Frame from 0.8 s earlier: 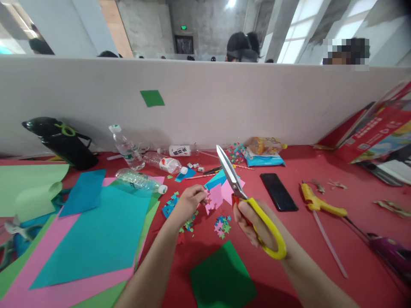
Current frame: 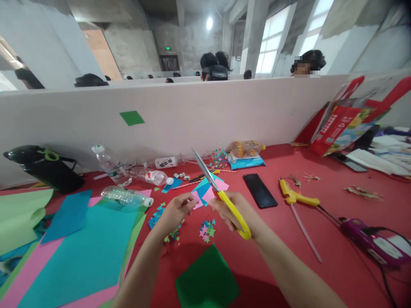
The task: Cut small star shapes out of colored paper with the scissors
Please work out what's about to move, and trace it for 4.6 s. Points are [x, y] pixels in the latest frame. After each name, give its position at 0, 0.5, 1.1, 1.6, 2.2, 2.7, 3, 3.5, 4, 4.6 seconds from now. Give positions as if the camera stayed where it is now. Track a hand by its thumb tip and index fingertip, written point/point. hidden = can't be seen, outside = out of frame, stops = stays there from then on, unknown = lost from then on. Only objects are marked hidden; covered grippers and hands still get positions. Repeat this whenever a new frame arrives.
yellow-handled scissors: [220, 193] [218, 195] [220, 197] [221, 194] [222, 195] [208, 216] [207, 217] [207, 219] stops
small pink paper star: [195, 204] [208, 212] [207, 210] [207, 209] [201, 203] [169, 188] [169, 187] [167, 188] [166, 189] [164, 191]
right hand: [203, 201]/[217, 209] [209, 213]/[216, 214] [208, 209]/[214, 213] [206, 206]/[214, 212] [207, 203]/[214, 215] [198, 230]/[212, 235] [198, 230]/[215, 234] [195, 232]/[214, 235] [195, 225]/[215, 233] [193, 227]/[215, 233]

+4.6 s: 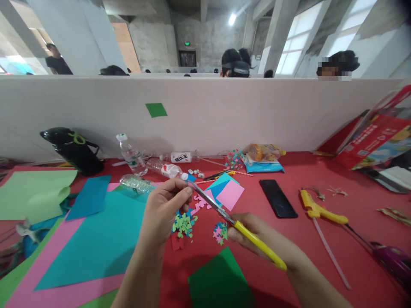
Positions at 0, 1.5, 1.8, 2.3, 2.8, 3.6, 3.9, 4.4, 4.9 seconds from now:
yellow-handled scissors: [235, 223] [231, 224] [228, 223] [228, 224] [226, 224] [241, 204] [246, 205] [247, 201] [245, 192]
pink paper sheet with star outlines and cutouts: [202, 201] [202, 201] [202, 201] [202, 201] [202, 201] [202, 201] [202, 201] [217, 209] [243, 222]
small pink paper star: [191, 187] [190, 185] [192, 184] [191, 184] [189, 185] [222, 224] hidden hidden hidden
left hand: [191, 188]/[191, 191] [190, 186]/[188, 191] [191, 185]/[190, 190] [191, 187]/[189, 189] [191, 186]/[187, 193] [221, 228]/[221, 235] [217, 226]/[217, 229] [207, 205]/[206, 194] [214, 199]/[212, 194]
right hand: [224, 229]/[241, 238] [220, 229]/[234, 240] [216, 228]/[226, 244] [215, 231]/[229, 242] [213, 228]/[227, 240] [229, 210]/[243, 221] [233, 209]/[248, 219] [233, 208]/[253, 216] [228, 201]/[239, 207]

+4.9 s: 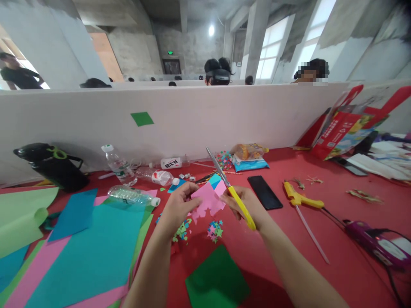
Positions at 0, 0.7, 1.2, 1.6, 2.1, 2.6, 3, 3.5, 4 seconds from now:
yellow-handled scissors: [230, 188] [234, 192] [244, 185] [243, 188] [223, 199] [214, 216] stops
pink paper sheet with star outlines and cutouts: [207, 199] [209, 202] [210, 191] [210, 195] [178, 189] [164, 189] stops
left hand: [203, 197]/[200, 194] [202, 201]/[202, 202] [201, 195]/[209, 191] [227, 218]/[228, 215] [194, 187]/[194, 198] [182, 188]/[182, 202] [183, 190]/[184, 201] [181, 189]/[181, 203] [180, 189]/[179, 206]
right hand: [215, 197]/[226, 202] [217, 201]/[228, 211] [222, 194]/[225, 206] [221, 194]/[225, 216] [212, 209]/[216, 218] [202, 230]/[208, 230] [202, 228]/[208, 229] [200, 224]/[213, 232] [197, 224]/[213, 231]

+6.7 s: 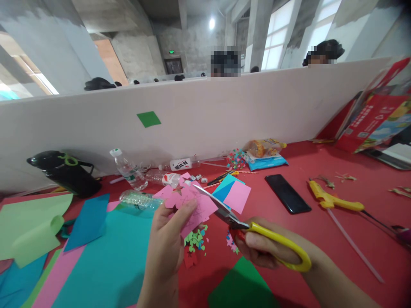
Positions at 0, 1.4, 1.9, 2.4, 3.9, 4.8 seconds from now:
yellow-handled scissors: [249, 227] [238, 235] [238, 236] [238, 235] [237, 232] [236, 236]
pink paper sheet with star outlines and cutouts: [189, 204] [184, 202] [186, 201] [183, 202] [169, 182] [167, 184]
left hand: [197, 199]/[193, 200] [193, 199]/[193, 202] [196, 195]/[196, 198] [190, 197]/[191, 202] [183, 192]/[181, 206] [179, 195]/[176, 209]
right hand: [243, 238]/[252, 258] [229, 241]/[240, 260] [227, 241]/[238, 261] [225, 242]/[240, 257] [224, 241]/[240, 251] [220, 248]/[241, 254]

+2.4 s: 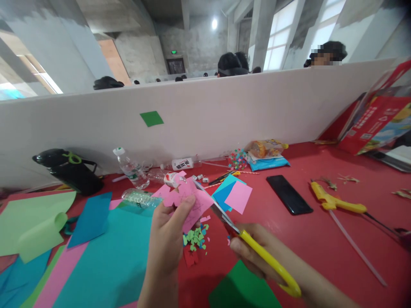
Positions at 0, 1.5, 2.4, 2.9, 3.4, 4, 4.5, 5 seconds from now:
pink paper sheet with star outlines and cutouts: [187, 200] [174, 180] [171, 182] [173, 183] [174, 183] [173, 186] [175, 189] [176, 189]
left hand: [194, 195]/[195, 200] [187, 190]/[185, 204] [183, 193]/[179, 207] [183, 197]/[179, 210] [183, 196]/[180, 209] [180, 196]/[178, 201] [188, 195]/[188, 207] [189, 194]/[189, 205]
right hand: [228, 240]/[243, 255] [227, 239]/[242, 249] [224, 246]/[243, 252] [223, 246]/[243, 253] [223, 247]/[245, 252] [231, 249]/[249, 254] [232, 241]/[246, 261] [227, 240]/[243, 266]

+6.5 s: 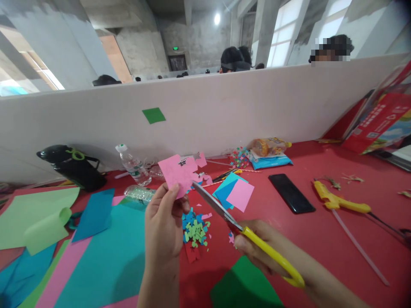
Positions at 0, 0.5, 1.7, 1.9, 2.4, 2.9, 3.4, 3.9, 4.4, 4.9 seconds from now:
yellow-handled scissors: [245, 230] [239, 234] [242, 236] [243, 236] [243, 236] [245, 236] [244, 236] [242, 235] [234, 238] [233, 238]
pink paper sheet with star outlines and cutouts: [180, 173] [181, 172] [184, 175] [184, 175] [185, 176] [190, 182] [189, 182] [187, 178] [181, 174] [179, 175]
left hand: [182, 186]/[184, 189] [182, 187]/[183, 190] [181, 189]/[184, 191] [182, 189]/[185, 189] [182, 189]/[185, 190] [185, 194]/[187, 200] [186, 194]/[187, 200] [183, 191]/[186, 195] [184, 188]/[184, 188] [185, 189]/[184, 186]
right hand: [231, 237]/[248, 252] [227, 243]/[244, 256] [236, 251]/[249, 256] [236, 249]/[248, 256] [229, 242]/[249, 256] [231, 245]/[251, 254] [230, 247]/[251, 254] [231, 245]/[249, 258] [222, 244]/[229, 265] [220, 242]/[233, 264]

